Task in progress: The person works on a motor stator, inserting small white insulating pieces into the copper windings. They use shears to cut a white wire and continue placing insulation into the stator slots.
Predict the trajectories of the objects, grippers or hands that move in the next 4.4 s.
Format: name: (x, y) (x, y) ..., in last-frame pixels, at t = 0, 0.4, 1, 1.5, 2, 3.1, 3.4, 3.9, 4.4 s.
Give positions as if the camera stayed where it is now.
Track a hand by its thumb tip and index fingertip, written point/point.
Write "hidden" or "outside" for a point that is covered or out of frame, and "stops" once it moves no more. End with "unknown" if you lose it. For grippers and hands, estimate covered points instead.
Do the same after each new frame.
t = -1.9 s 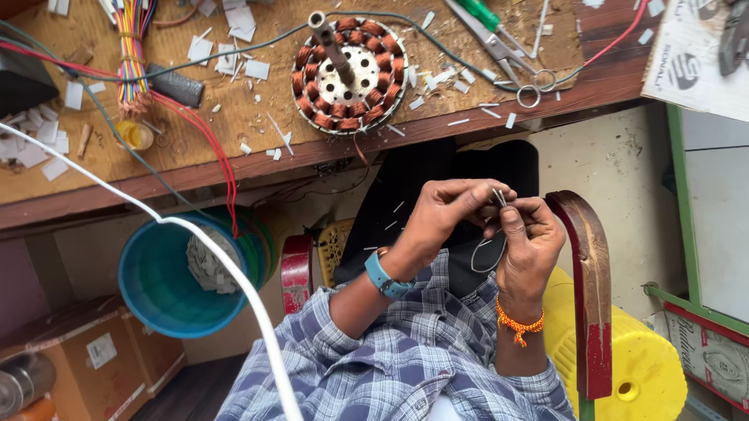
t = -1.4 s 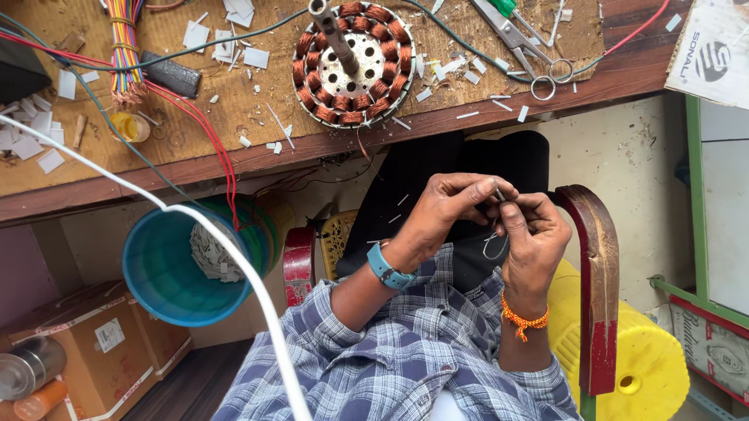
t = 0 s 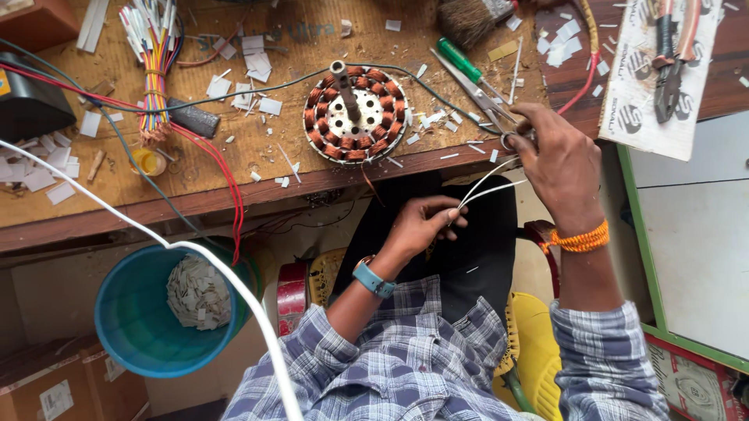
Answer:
steel scissors: (485, 103) (481, 114) (492, 226) (498, 291) (484, 274) (494, 290) stops
thin white wire sleeving: (491, 185) (485, 184) (489, 164) (534, 223) (513, 232) (545, 268) (537, 269) stops
left hand: (455, 212)/(463, 211) (456, 206)/(464, 207) (450, 205)/(460, 202) (472, 238)/(480, 236) (469, 246)/(474, 246) (476, 264)/(499, 255) (475, 263)/(494, 259) (473, 264)/(492, 258) (473, 271)/(490, 271)
right hand: (510, 137)/(521, 107) (516, 155)/(517, 96) (659, 136)/(659, 127) (494, 345)/(477, 306) (480, 327)/(472, 298) (501, 362)/(475, 329) (491, 359)/(471, 324) (492, 354)/(474, 323) (500, 360)/(475, 331)

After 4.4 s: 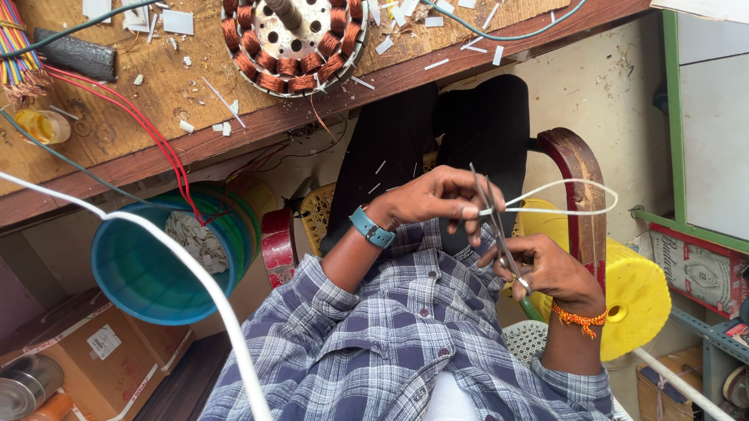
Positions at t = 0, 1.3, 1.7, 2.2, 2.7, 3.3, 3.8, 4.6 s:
steel scissors: (497, 229) (656, 129) (492, 65) (504, 86) (486, 77) (504, 76) (506, 70) (467, 102)
thin white wire sleeving: (555, 196) (471, 167) (462, 169) (471, 175) (459, 177) (469, 183) (466, 188) (436, 168)
left hand: (475, 212)/(497, 208) (443, 132)/(457, 129) (440, 123)/(453, 115) (443, 122)/(456, 116) (449, 122)/(459, 114) (459, 128)/(460, 96) (448, 124)/(455, 108) (423, 109)/(426, 100)
right hand: (510, 303)/(484, 267) (588, 161)/(574, 130) (457, 129)/(463, 99) (461, 132)/(483, 107) (455, 135)/(486, 85) (464, 143)/(490, 80) (454, 136)/(473, 85) (435, 136)/(446, 106)

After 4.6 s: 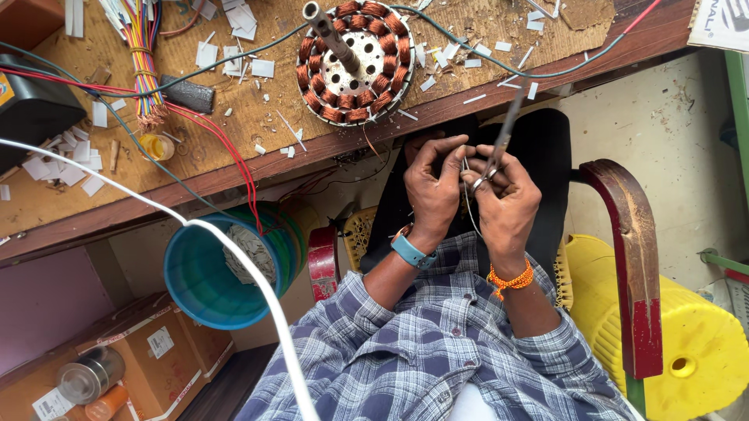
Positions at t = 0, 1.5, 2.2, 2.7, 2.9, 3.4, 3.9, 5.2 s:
steel scissors: (500, 145) (512, 149) (487, 197) (493, 155) (487, 150) (489, 150) (484, 145) outside
thin white wire sleeving: (470, 201) (489, 176) (535, 107) (545, 62) (528, 64) (521, 74) (530, 40) (530, 40)
bunch of short white insulating pieces: hidden hidden hidden hidden hidden hidden (434, 97) (429, 180)
left hand: (460, 149)/(463, 142) (475, 174)/(476, 161) (463, 143)/(467, 150) (453, 115)/(465, 107) (442, 113)/(454, 108) (444, 109)/(452, 109) (441, 90)/(448, 99) (415, 186)/(429, 188)
right hand: (470, 172)/(481, 147) (500, 184)/(511, 150) (499, 263)/(471, 208) (494, 239)/(477, 195) (490, 233)/(478, 196) (496, 231)/(491, 205) (494, 212)/(492, 202) (434, 197)/(428, 171)

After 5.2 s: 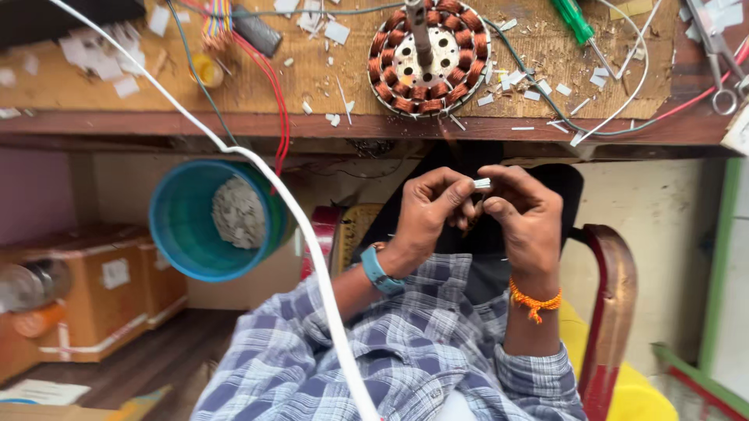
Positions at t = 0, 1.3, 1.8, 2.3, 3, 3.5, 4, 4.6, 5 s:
copper-wound motor stator: (428, 56) (428, 56) (439, 62) (440, 69) (438, 58) (437, 61) (446, 58) stops
bunch of short white insulating pieces: (481, 184) (410, 91) (429, 174) (318, 85) (346, 25) outside outside outside outside
left hand: (464, 184)/(473, 192) (409, 106)/(412, 92) (427, 181)/(432, 168) (327, 97)/(333, 82) (355, 40)/(365, 26) outside outside outside outside
right hand: (483, 200)/(483, 175) (529, 78)/(516, 63) (540, 25)/(531, 21) outside outside outside outside outside outside

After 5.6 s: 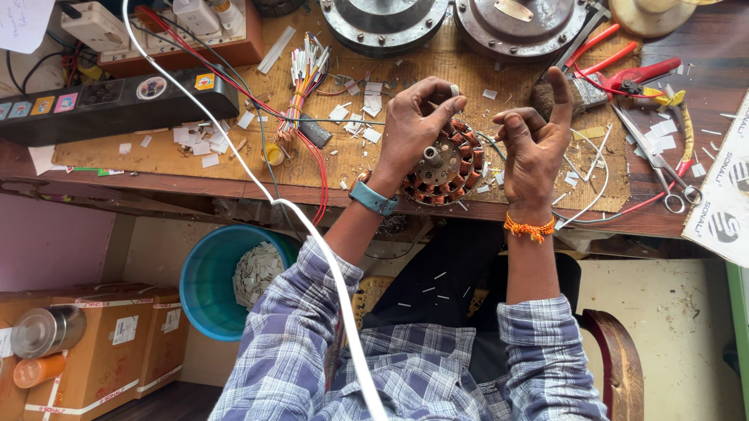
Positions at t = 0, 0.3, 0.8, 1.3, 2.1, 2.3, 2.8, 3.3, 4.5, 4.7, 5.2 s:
bunch of short white insulating pieces: (454, 90) (452, 91) (448, 93) (454, 97) (445, 91) (442, 90) (443, 90) (443, 93) (442, 96) (441, 96) (428, 88)
left hand: (463, 99)/(458, 98) (460, 101)/(456, 100) (455, 103)/(451, 100) (460, 110)/(458, 104) (450, 102)/(447, 95) (449, 101)/(446, 97) (449, 100)/(447, 98) (450, 103)/(446, 98) (449, 107)/(444, 100) (448, 106)/(443, 101) (434, 99)/(437, 88)
right hand: (509, 116)/(554, 71) (528, 112)/(571, 75) (537, 104)/(597, 78) (599, 92)/(603, 90) (490, 110)/(478, 109) (487, 114)/(477, 113) (482, 102)/(483, 108) (550, 81)/(541, 91) (505, 102)/(501, 105) (534, 95)/(528, 96) (494, 106)/(507, 93)

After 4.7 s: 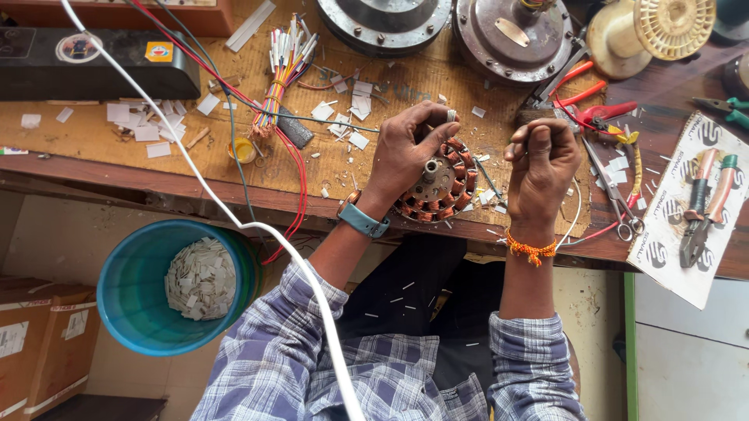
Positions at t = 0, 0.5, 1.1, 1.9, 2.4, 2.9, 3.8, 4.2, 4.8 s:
bunch of short white insulating pieces: (452, 116) (439, 104) (432, 97) (435, 100) stops
left hand: (458, 128)/(452, 120) (445, 118)/(447, 106) (437, 106)/(442, 100) (442, 110)/(446, 103) stops
right hand: (543, 131)/(535, 129) (506, 136)/(518, 124) (469, 127)/(470, 126) (463, 134)/(462, 131) (463, 136)/(462, 133) (464, 135)/(464, 136) (507, 146)/(513, 129) (466, 143)/(475, 132) (461, 140)/(472, 128)

